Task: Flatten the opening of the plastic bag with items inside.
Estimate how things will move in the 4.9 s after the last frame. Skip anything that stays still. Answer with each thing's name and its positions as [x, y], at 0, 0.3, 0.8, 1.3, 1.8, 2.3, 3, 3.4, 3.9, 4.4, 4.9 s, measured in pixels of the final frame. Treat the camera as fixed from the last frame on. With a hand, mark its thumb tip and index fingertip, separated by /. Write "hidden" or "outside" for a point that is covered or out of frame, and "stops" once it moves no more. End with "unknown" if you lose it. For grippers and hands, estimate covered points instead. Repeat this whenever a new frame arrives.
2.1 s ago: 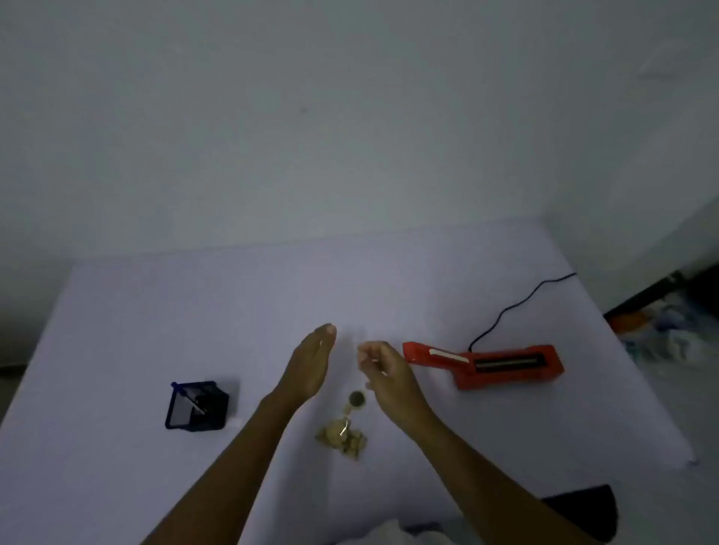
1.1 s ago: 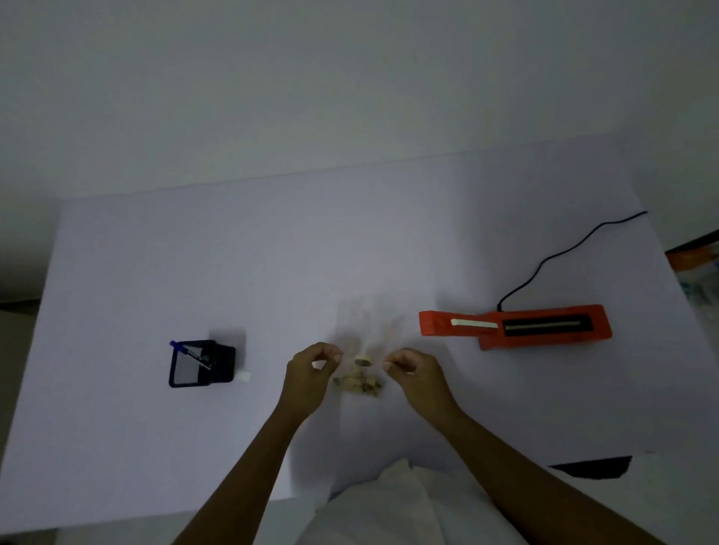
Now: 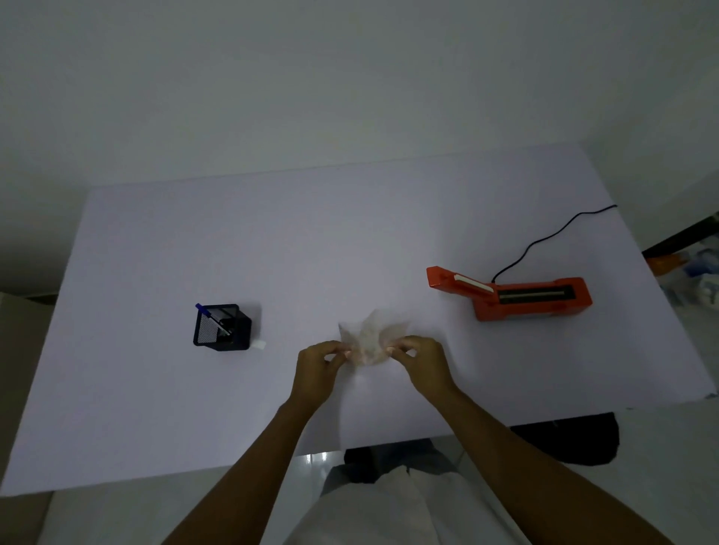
clear plastic bag of round biscuits: [371, 346] [374, 337] [376, 333] [369, 330] [364, 324] [362, 330] [361, 351] [372, 352] [365, 334] [366, 323] [364, 326]
left hand: [347, 352]/[351, 350] [352, 356]/[353, 350] [353, 350]/[356, 352] [350, 341]/[351, 345] [349, 338]/[341, 350] [350, 341]/[332, 351] [352, 340]/[330, 346] [358, 344]/[359, 350] [384, 352]/[370, 355] [388, 361]/[366, 348] [387, 362]/[364, 349]
right hand: [388, 351]/[387, 348] [392, 348]/[389, 347] [390, 347]/[386, 345] [385, 338]/[387, 339] [375, 336]/[396, 338] [373, 337]/[394, 340] [362, 335]/[353, 338] [366, 329]/[355, 335] [373, 308]/[356, 317] [387, 267]/[370, 273] [367, 294]/[347, 298]

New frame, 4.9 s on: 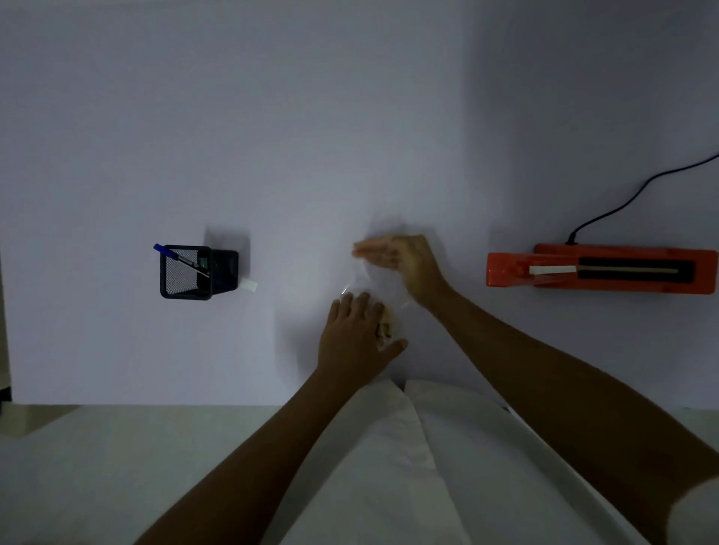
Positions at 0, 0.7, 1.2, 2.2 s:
clear plastic bag of round biscuits: [380, 287] [379, 283] [381, 283] [398, 276]
left hand: [404, 339]/[377, 308] [402, 340]/[378, 311] [402, 340]/[377, 309] [402, 267]/[369, 240]
right hand: [389, 242]/[362, 247] [398, 208]/[374, 214] [412, 229]/[384, 229] [444, 208]/[416, 209]

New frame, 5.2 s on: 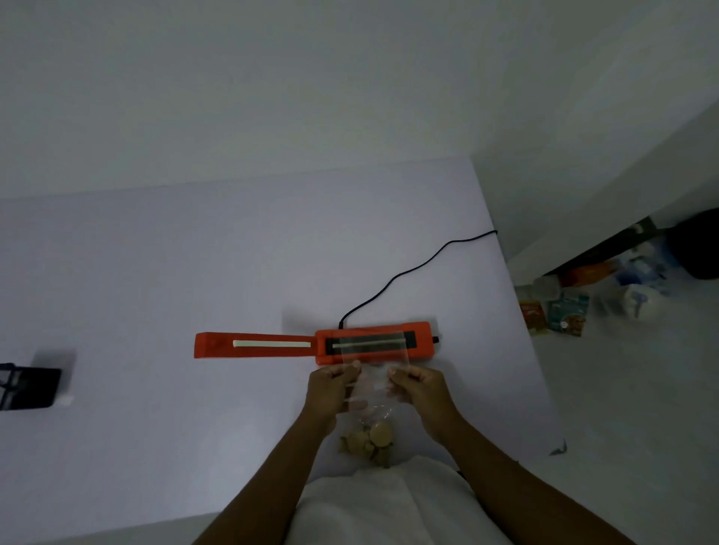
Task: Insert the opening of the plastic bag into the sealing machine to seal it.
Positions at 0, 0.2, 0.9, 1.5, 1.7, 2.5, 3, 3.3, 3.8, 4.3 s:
orange heat sealer with hinged arm: [353, 343] [353, 343] [353, 343] [354, 343] [354, 342] [363, 341] [373, 339] stops
left hand: [360, 365]/[364, 372] [361, 365]/[367, 372] [356, 363]/[360, 373] [282, 359]/[259, 327] [269, 359]/[250, 319] [309, 343]/[307, 303] [367, 336]/[368, 301] [390, 338]/[393, 303] [408, 340]/[412, 311] [418, 341]/[422, 315]

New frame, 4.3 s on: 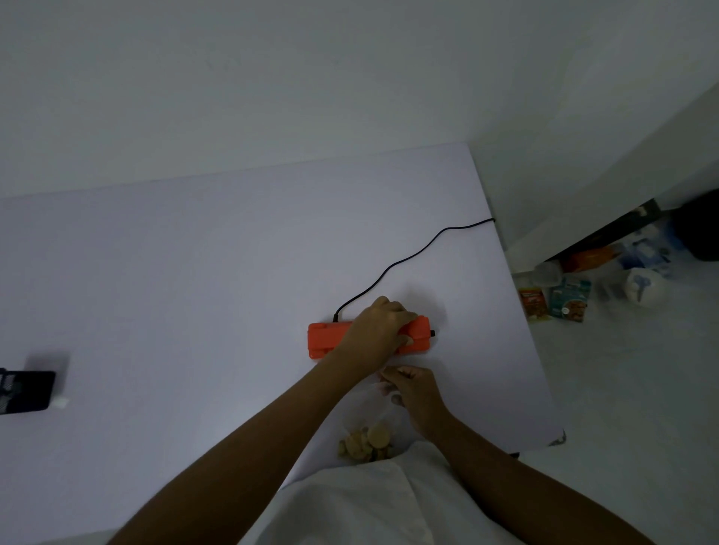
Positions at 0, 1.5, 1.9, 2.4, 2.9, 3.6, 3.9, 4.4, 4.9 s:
orange heat sealer with hinged arm: [366, 337] [363, 338] [364, 338] [363, 338] [362, 337] [359, 340] [350, 340] [348, 339] [347, 336]
left hand: [410, 337]/[415, 310] [402, 328]/[405, 323] [405, 329]/[405, 321] [404, 329]/[405, 323] [409, 332]/[408, 321] [299, 326]/[313, 317] [226, 320]/[253, 317] [176, 330]/[205, 326] [177, 317]/[179, 313]

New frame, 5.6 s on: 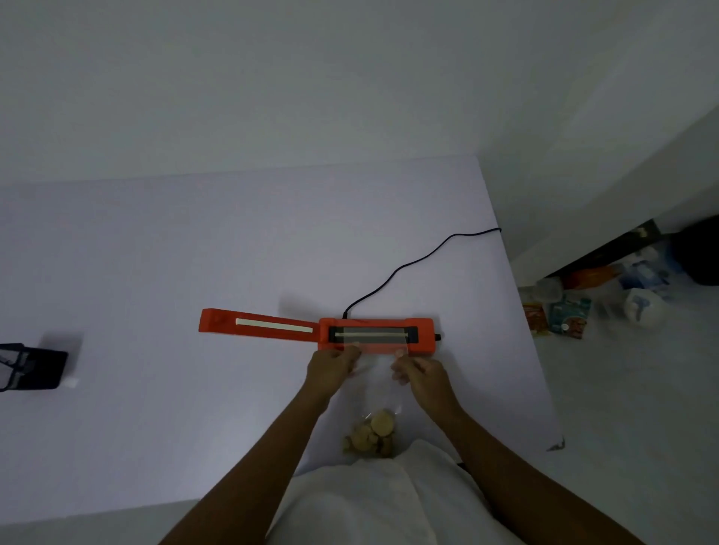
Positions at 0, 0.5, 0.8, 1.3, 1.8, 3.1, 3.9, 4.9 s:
clear plastic bag of round biscuits: [372, 396] [374, 392] [372, 390] [370, 386] [370, 386] [370, 382] [371, 379] [385, 358]
left hand: [358, 345]/[361, 359] [354, 343]/[358, 360] [355, 341]/[360, 344] [353, 338]/[360, 339] [352, 337]/[360, 339] [349, 326]/[349, 330] [350, 322]/[353, 326] [366, 317]/[370, 315]
right hand: [401, 355]/[393, 368] [403, 353]/[418, 313] [404, 357]/[419, 313] [403, 356]/[419, 313] [403, 357]/[418, 313] stops

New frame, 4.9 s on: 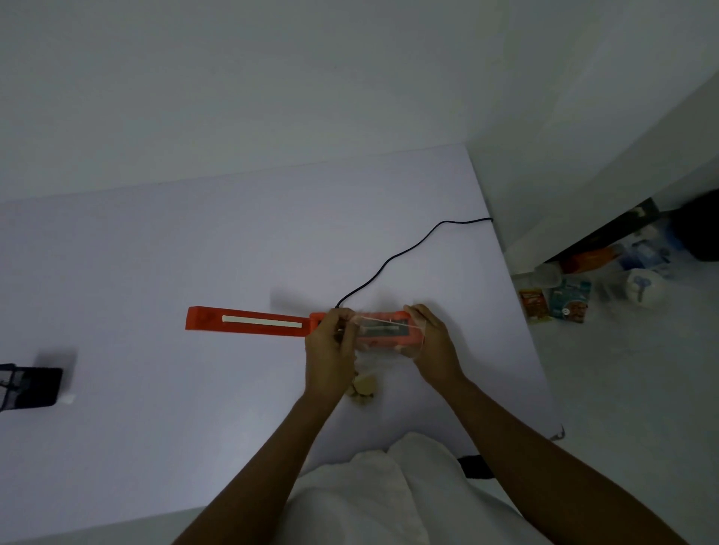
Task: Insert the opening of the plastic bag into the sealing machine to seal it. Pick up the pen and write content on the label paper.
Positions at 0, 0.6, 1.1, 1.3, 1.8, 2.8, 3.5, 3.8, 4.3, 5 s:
clear plastic bag of round biscuits: [374, 361] [298, 393] [109, 440] outside outside [137, 375] [107, 387] [34, 398] stops
left hand: [354, 319]/[358, 317] [277, 350]/[288, 352] [153, 399]/[164, 391] [64, 413]/[80, 406] [50, 405]/[63, 404] [154, 399]/[156, 404] [74, 390]/[78, 384] outside outside outside
right hand: [393, 352]/[405, 308] [333, 358]/[329, 355] [191, 384]/[176, 384] [109, 396]/[92, 399] [84, 397]/[85, 400] [189, 395]/[194, 397] [172, 391]/[182, 382] [83, 401]/[79, 398] outside outside

